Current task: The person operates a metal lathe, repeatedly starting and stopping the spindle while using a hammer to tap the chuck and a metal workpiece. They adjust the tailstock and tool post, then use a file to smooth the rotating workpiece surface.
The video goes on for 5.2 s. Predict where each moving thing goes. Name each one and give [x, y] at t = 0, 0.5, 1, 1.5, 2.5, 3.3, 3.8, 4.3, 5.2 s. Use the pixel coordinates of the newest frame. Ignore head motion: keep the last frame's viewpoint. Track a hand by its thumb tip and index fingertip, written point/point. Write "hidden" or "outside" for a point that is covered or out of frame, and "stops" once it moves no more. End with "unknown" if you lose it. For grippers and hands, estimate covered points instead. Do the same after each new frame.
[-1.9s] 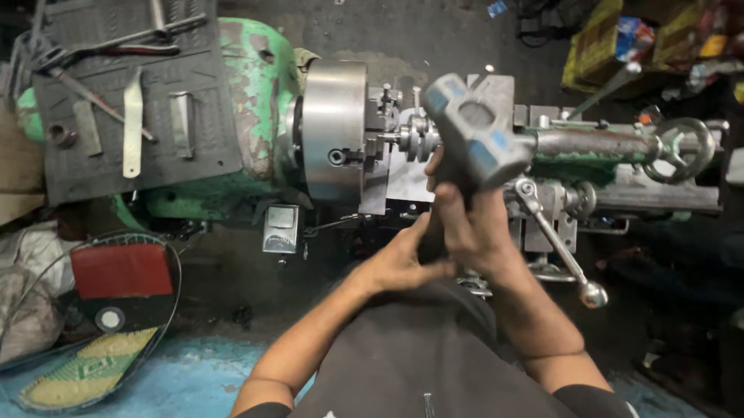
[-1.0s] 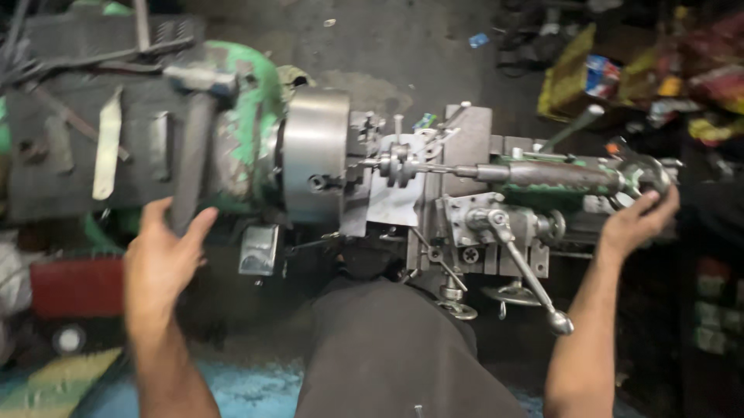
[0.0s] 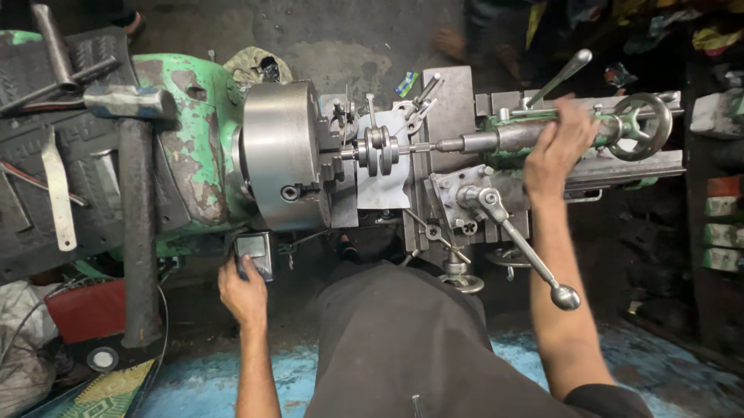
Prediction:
left hand: [249, 256]/[234, 252] [267, 264]/[241, 250] [279, 262]/[236, 246] [280, 259]/[235, 247] [281, 256]/[234, 242] [280, 258]/[233, 246] [274, 257]/[235, 245] [267, 128]/[225, 97] [303, 233]/[281, 234]
right hand: [555, 121]/[566, 99] [550, 124]/[545, 114] [553, 124]/[547, 114] [558, 124]/[550, 115] [563, 118]/[553, 111] [565, 121]/[555, 113] [569, 121]/[561, 114] stops

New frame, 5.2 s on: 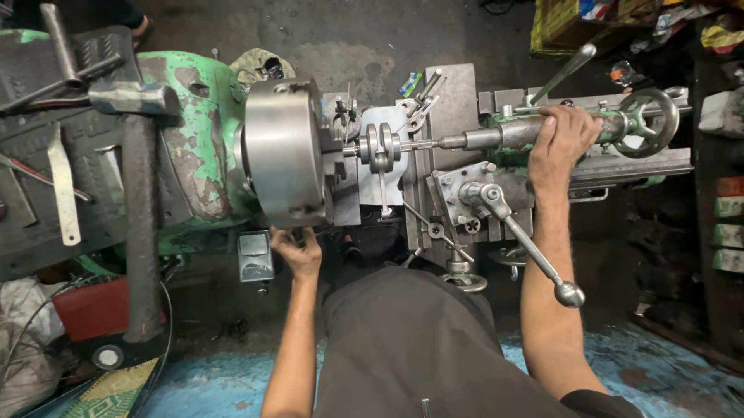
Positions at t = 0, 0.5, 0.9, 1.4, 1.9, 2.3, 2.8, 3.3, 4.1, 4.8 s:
long-handled sledge hammer: [142, 189] [142, 189] [142, 189] [142, 189] [142, 189] [142, 189] [142, 189] [142, 189] [142, 189] [234, 178]
round steel lathe chuck: [286, 153] [287, 149] [285, 146] [287, 150] [289, 150] [287, 156] [289, 159] [312, 212] [350, 233] [346, 285]
left hand: [304, 226]/[284, 226] [269, 161]/[240, 135] [262, 142]/[238, 148] [286, 223]/[277, 227] [264, 143]/[212, 131] [261, 188]/[254, 208] [286, 220]/[273, 213] [292, 160]/[255, 154] [335, 238]/[331, 222] [289, 282]/[276, 269]
right hand: [548, 118]/[541, 112] [553, 117]/[544, 109] [551, 117]/[542, 110] [552, 118]/[545, 111] [552, 114]/[545, 108] [553, 118]/[546, 112] [553, 119]/[546, 111] [550, 164]/[539, 154] [428, 340]/[409, 328] [233, 303]/[231, 284]

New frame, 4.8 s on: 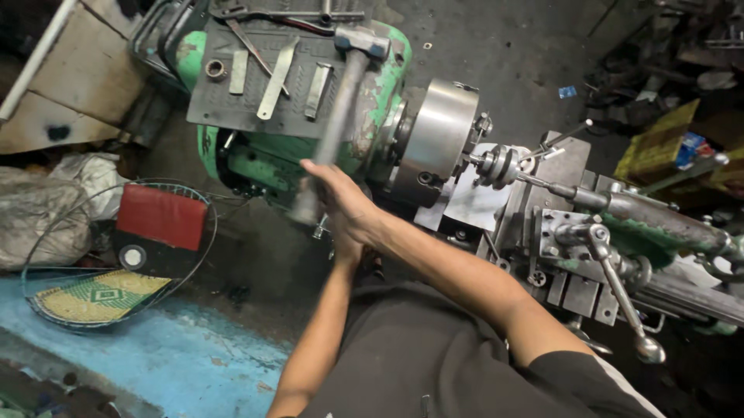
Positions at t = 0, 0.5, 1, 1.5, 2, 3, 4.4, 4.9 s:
long-handled sledge hammer: [337, 114] [424, 141] [543, 216] [613, 221] [528, 221] [369, 108] [321, 110] [321, 110]
short steel wedge chisel: [317, 91] [314, 83] [452, 130] [501, 164] [501, 163] [308, 85] [284, 100] [284, 100]
tailstock handwheel: [709, 248] [709, 248] [709, 248] [709, 248] [709, 248] hidden [733, 265] [731, 265]
left hand: [347, 195]/[340, 184] [321, 99]/[305, 75] [458, 144]/[465, 119] [491, 169]/[511, 153] [495, 172]/[509, 155] [313, 88]/[301, 70] [319, 218]/[309, 202] [341, 237]/[320, 201]
right hand: [311, 166]/[307, 167] [412, 251]/[418, 213] [516, 235]/[534, 218] [591, 233]/[618, 200] [544, 225]/[537, 228] [353, 122]/[375, 63] outside outside

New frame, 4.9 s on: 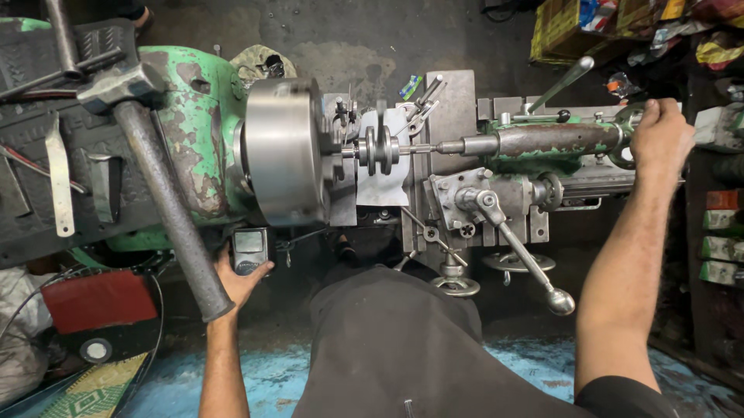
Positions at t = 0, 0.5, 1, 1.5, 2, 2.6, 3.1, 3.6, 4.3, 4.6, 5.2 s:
left hand: [272, 264]/[235, 237] [272, 257]/[237, 237] [273, 253]/[240, 239] [273, 250]/[245, 238] [167, 253]/[206, 256] [256, 115]/[255, 88] [245, 113]/[251, 88] [245, 132]/[241, 110] [252, 201]/[253, 188] [249, 142]/[235, 121] [286, 221]/[275, 227]
right hand: [653, 105]/[654, 105] [653, 106]/[654, 106] [642, 118]/[667, 105] [638, 115]/[664, 98] [673, 136]/[690, 119] [536, 155]/[552, 119] stops

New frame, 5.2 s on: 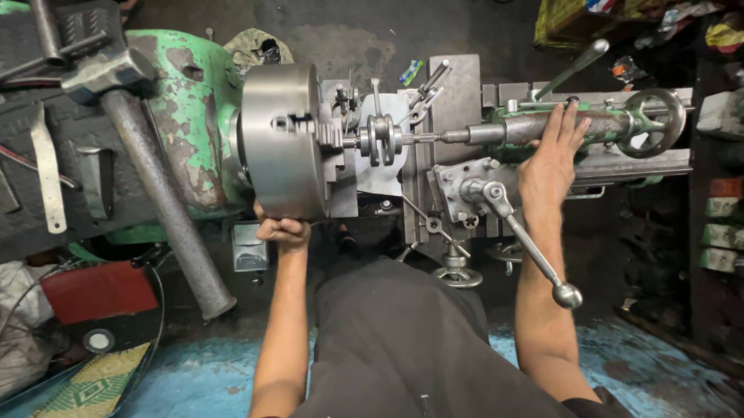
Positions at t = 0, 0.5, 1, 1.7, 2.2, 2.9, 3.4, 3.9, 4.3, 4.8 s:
long-handled sledge hammer: [149, 166] [149, 166] [149, 166] [160, 159] [280, 154] [527, 226] [471, 191] [633, 344] [407, 208] [294, 184]
short steel wedge chisel: [96, 182] [96, 182] [96, 182] [96, 182] [96, 182] [259, 138] [385, 119] [390, 115] [284, 137] [113, 174]
round steel lathe chuck: [282, 142] [284, 141] [285, 138] [303, 113] [283, 145] stops
left hand: [285, 213]/[274, 219] [257, 118]/[228, 95] [277, 174]/[251, 171] [301, 197]/[282, 180] [134, 198]/[115, 190] [268, 156]/[270, 123] [388, 123]/[391, 103] [385, 125]/[391, 103] [383, 137]/[382, 117] [129, 169]/[103, 162]
right hand: [537, 146]/[559, 105] [535, 142]/[557, 101] [549, 144]/[551, 112] [220, 218]/[208, 220] [345, 246]/[335, 204] [451, 238]/[464, 223] [452, 199]/[459, 164] [606, 313]/[614, 261] [392, 202]/[396, 195] [265, 173]/[258, 118]

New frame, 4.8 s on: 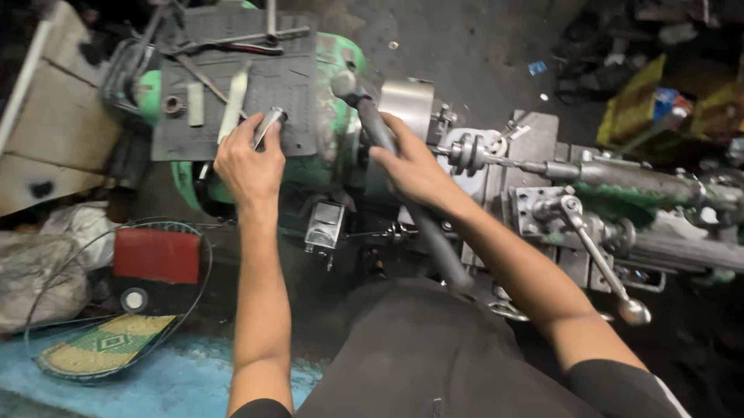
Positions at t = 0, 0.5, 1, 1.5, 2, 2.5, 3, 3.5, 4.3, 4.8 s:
long-handled sledge hammer: [395, 168] [311, 127] [305, 123] stops
short steel wedge chisel: [269, 125] [272, 104] [257, 121] stops
tailstock handwheel: [715, 209] [715, 209] [715, 209] [722, 208] [722, 213] [722, 213] [727, 209] stops
white paper sheet: [463, 174] [463, 174] [463, 174] [463, 174] [463, 174] [463, 174] [463, 174] [463, 174] [455, 180] [436, 179]
left hand: [280, 126]/[265, 116] [270, 110]/[262, 103] [321, 226]/[309, 219] [307, 228]/[299, 223] [323, 241]/[299, 221] [333, 245]/[307, 223] [335, 240]/[310, 219] [338, 241]/[313, 219] [445, 211]/[447, 214] [429, 226]/[427, 230]
right hand: [375, 155]/[380, 115] [312, 140]/[314, 89] outside outside outside/[743, 195] outside outside outside stops

